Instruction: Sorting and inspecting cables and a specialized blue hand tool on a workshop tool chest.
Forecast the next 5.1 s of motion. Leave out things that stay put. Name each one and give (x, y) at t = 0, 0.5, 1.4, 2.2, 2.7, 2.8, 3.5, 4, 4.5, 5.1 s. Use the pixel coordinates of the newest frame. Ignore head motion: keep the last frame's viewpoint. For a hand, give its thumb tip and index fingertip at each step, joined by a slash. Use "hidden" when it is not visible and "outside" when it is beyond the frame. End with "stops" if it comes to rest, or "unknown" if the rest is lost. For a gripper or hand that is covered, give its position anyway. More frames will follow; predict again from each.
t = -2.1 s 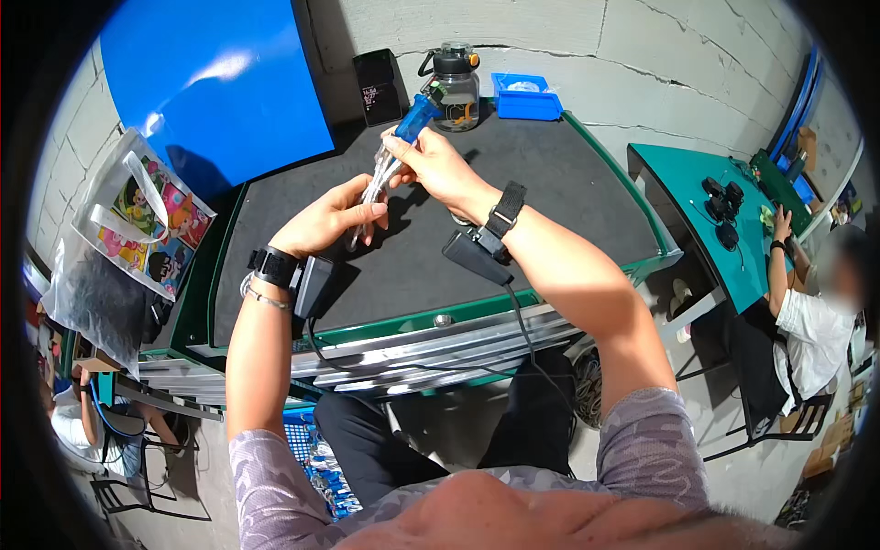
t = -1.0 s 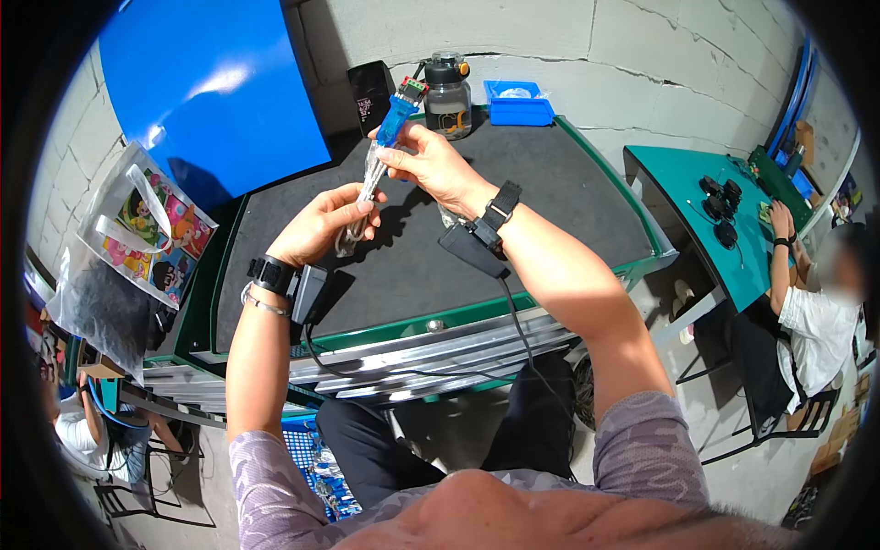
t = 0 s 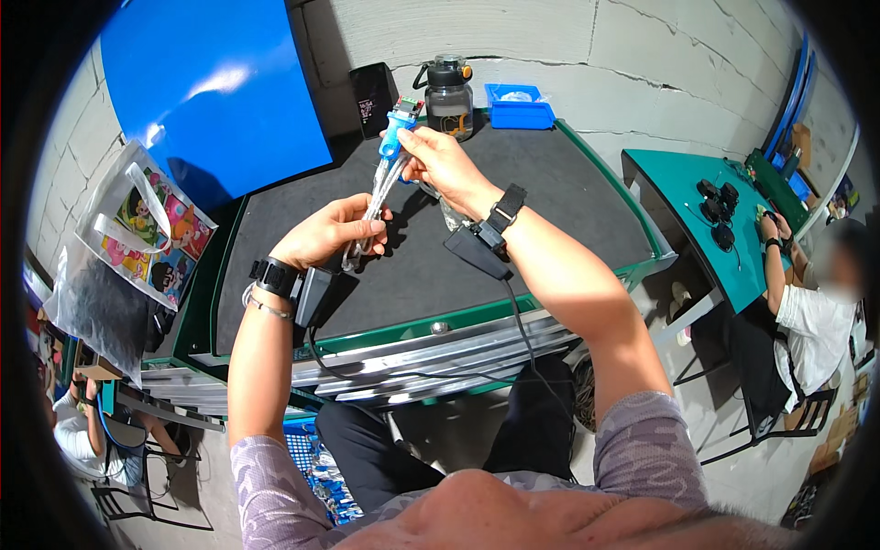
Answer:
coiled silver cable with blue connector: (381, 186) (388, 188) (396, 195) (385, 168) (385, 166) (385, 165) (386, 169) (386, 169) (385, 172) (375, 198)
small green terminal adapter: (407, 107) (423, 113) hidden (437, 101) (432, 104) (432, 102) (432, 104) (430, 104) (422, 120) (412, 124)
left hand: (383, 224)/(392, 219) (380, 216)/(389, 221) (382, 217)/(377, 236) (372, 194)/(378, 211) (370, 192)/(378, 209) (368, 191)/(377, 208) (369, 191)/(374, 211) (369, 191)/(374, 213) (371, 193)/(374, 213) (368, 183)/(384, 215)
right hand: (401, 133)/(390, 148) (438, 104)/(411, 107) (437, 100)/(435, 117) (454, 93)/(428, 97) (449, 95)/(420, 94) (449, 95)/(420, 94) (444, 97)/(414, 97) (440, 99)/(413, 99) (433, 112)/(407, 118) (421, 118)/(397, 124)

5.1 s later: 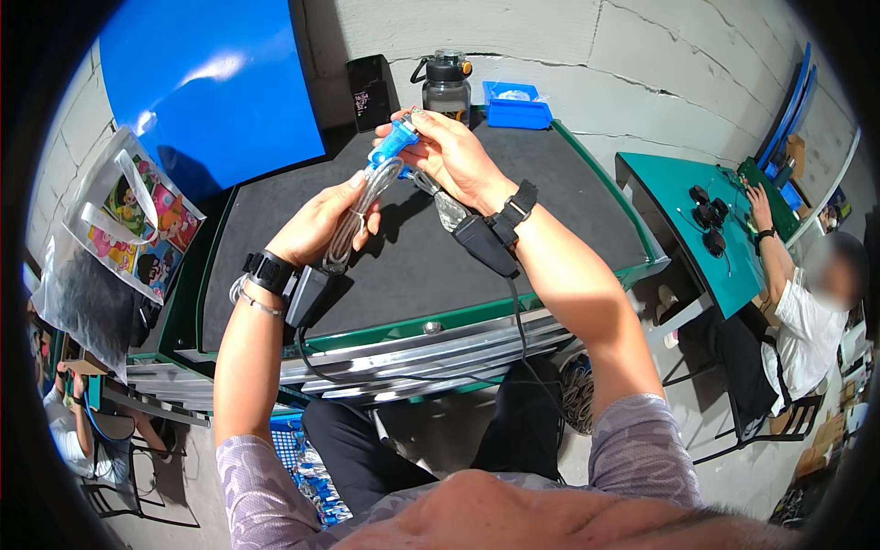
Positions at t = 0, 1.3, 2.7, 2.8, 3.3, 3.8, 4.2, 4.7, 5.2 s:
coiled silver cable with blue connector: (369, 192) (338, 171) (362, 172) (362, 174) (362, 179) (372, 187) (374, 194) (368, 178) (366, 177)
coiled silver cable with blue connector: (440, 198) (440, 199) (366, 225) stops
small green terminal adapter: (410, 118) (359, 101) (383, 80) (402, 91) (409, 117) (420, 120) (462, 97) (416, 120) (413, 123)
left hand: (363, 177)/(377, 211) (336, 153)/(349, 183) (377, 190)/(381, 173) (379, 194)/(380, 178) (376, 197)/(371, 183) (387, 196)/(382, 198) (385, 204)/(385, 202) (371, 186)/(376, 169) (367, 184)/(373, 171)
right hand: (420, 112)/(395, 117) (416, 183)/(439, 157) (385, 158)/(369, 145) (408, 125)/(391, 125) (420, 111)/(403, 107) (418, 112)/(413, 125) (468, 88)/(451, 101) (427, 109)/(413, 120) (422, 112)/(412, 114)

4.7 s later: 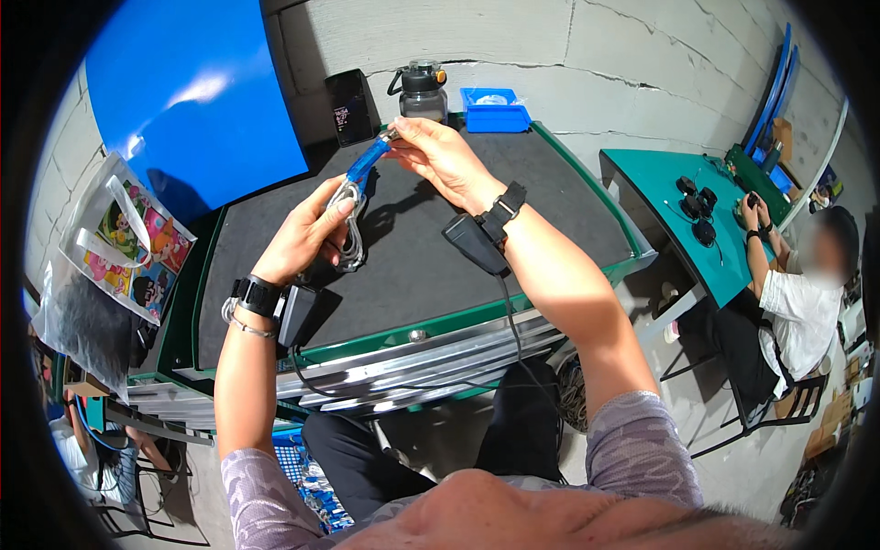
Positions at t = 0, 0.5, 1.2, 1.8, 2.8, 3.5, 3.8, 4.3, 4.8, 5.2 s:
coiled silver cable with blue connector: (348, 192) (346, 192) (342, 181) stops
left hand: (351, 201)/(356, 183) (347, 198)/(354, 186) (340, 189)/(344, 181) (337, 191)/(337, 185) (339, 189)/(334, 182) (340, 192)/(333, 183) (339, 191)/(335, 185) (341, 197)/(336, 187) (343, 195)/(338, 191) (342, 197)/(335, 198)
right hand: (401, 121)/(389, 133) (396, 124)/(388, 127) (388, 131)/(383, 126) (383, 135)/(379, 131) (386, 133)/(375, 131) (382, 140)/(374, 124) stops

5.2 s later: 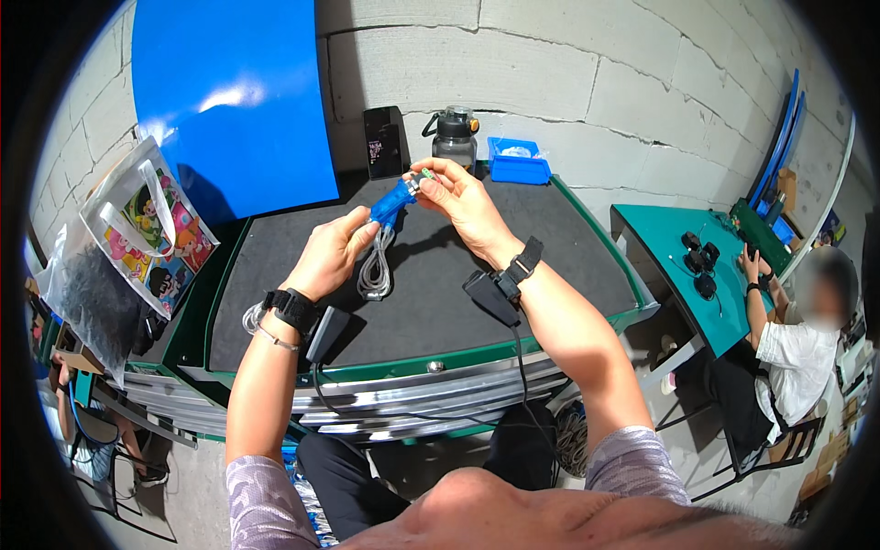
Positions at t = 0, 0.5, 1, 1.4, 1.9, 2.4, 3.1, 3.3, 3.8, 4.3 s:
coiled silver cable with blue connector: (378, 213) (378, 211) (377, 208) (376, 208) (377, 210) (379, 216) (326, 238) (331, 237) (347, 238) (346, 221)
coiled silver cable with blue connector: (377, 261) (377, 261) (377, 261) (377, 261) (377, 261) (377, 261) (378, 262) (378, 260) (383, 251) (366, 226)
small green terminal adapter: (422, 177) (424, 177) (424, 176) (424, 177) (422, 177) (420, 185) (327, 161) (321, 161) (329, 169) (353, 144)
left hand: (376, 228)/(368, 229) (375, 227)/(366, 226) (372, 224)/(366, 219) (372, 224)/(364, 220) (374, 225)/(367, 223) (377, 230)/(366, 230) (348, 206)/(345, 209) (343, 209)/(343, 206) (357, 220)/(356, 215) (353, 204)/(355, 192)
right hand: (423, 181)/(414, 168) (423, 181)/(416, 166) (424, 182)/(413, 164) (422, 184)/(412, 165) (419, 187)/(411, 165) (415, 201)/(409, 180) (376, 242)/(398, 249) (375, 250)/(407, 246) (385, 231)/(395, 230) (371, 217)/(373, 203)

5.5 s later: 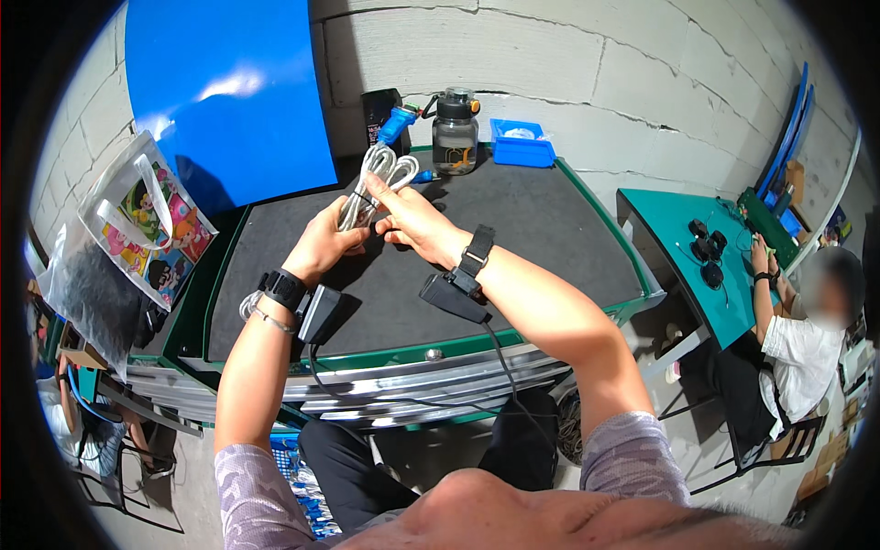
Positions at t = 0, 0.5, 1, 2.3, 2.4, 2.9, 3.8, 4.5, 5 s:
coiled silver cable with blue connector: (369, 179) (376, 178) (380, 185) (363, 185) (378, 178) (378, 189) (361, 195) (355, 222) (428, 163)
coiled silver cable with blue connector: (399, 176) (405, 174) (408, 176) (388, 179) (396, 183) (398, 203) (382, 201) (372, 223) (447, 174)
small green terminal adapter: (411, 111) (420, 117) (429, 119) (396, 120) (391, 117) (347, 117) (294, 169) (305, 186) (344, 142)
left hand: (369, 231)/(365, 214) (386, 236)/(374, 217) (384, 239)/(360, 225) (374, 222)/(345, 204) (386, 242)/(365, 213) (383, 255)/(383, 233) (328, 175)/(345, 155) (356, 195)/(359, 175) (329, 173)/(350, 177)
right hand: (370, 179)/(363, 198) (370, 189)/(372, 200) (390, 170)/(379, 199) (384, 168)/(367, 173) (391, 162)/(374, 165) (375, 184)/(369, 178) (365, 217)/(364, 195) (371, 247)/(369, 226) (421, 194)/(423, 181)

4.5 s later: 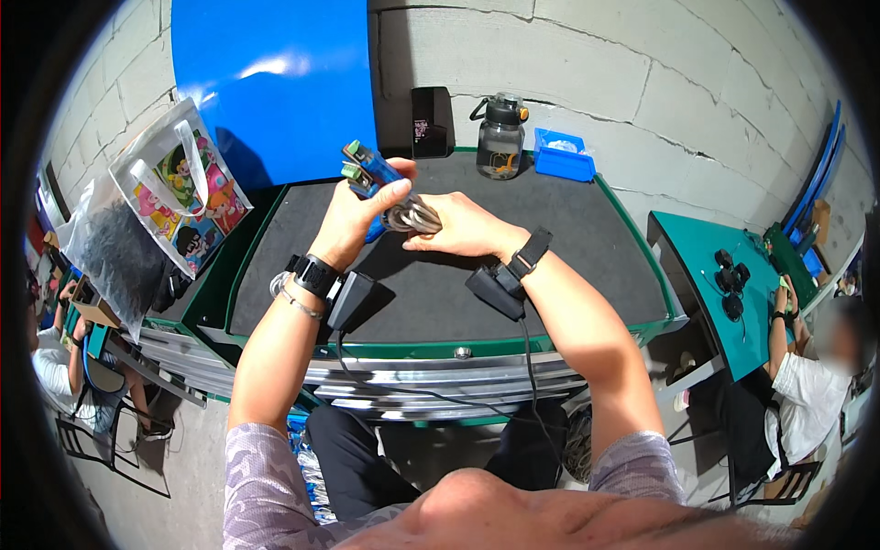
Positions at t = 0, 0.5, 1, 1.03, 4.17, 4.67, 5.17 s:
coiled silver cable with blue connector: (399, 213) (477, 164) (683, 439) (673, 452) (589, 435) hidden hidden
coiled silver cable with blue connector: (419, 216) (498, 173) (690, 448) (680, 458) (598, 444) hidden hidden
small green terminal adapter: (352, 172) (396, 133) hidden hidden hidden hidden hidden
left hand: (404, 186)/(407, 167) (378, 162)/(396, 168) (363, 176)/(378, 163) (359, 176)/(374, 163) (356, 196)/(367, 182) (367, 188)/(375, 177) (333, 174)/(333, 170)
right hand: (411, 240)/(411, 219) (469, 193)/(470, 181) (672, 444)/(672, 442) (661, 456)/(660, 454) (559, 447)/(581, 436) (558, 453)/(578, 436) (685, 369)/(693, 356)

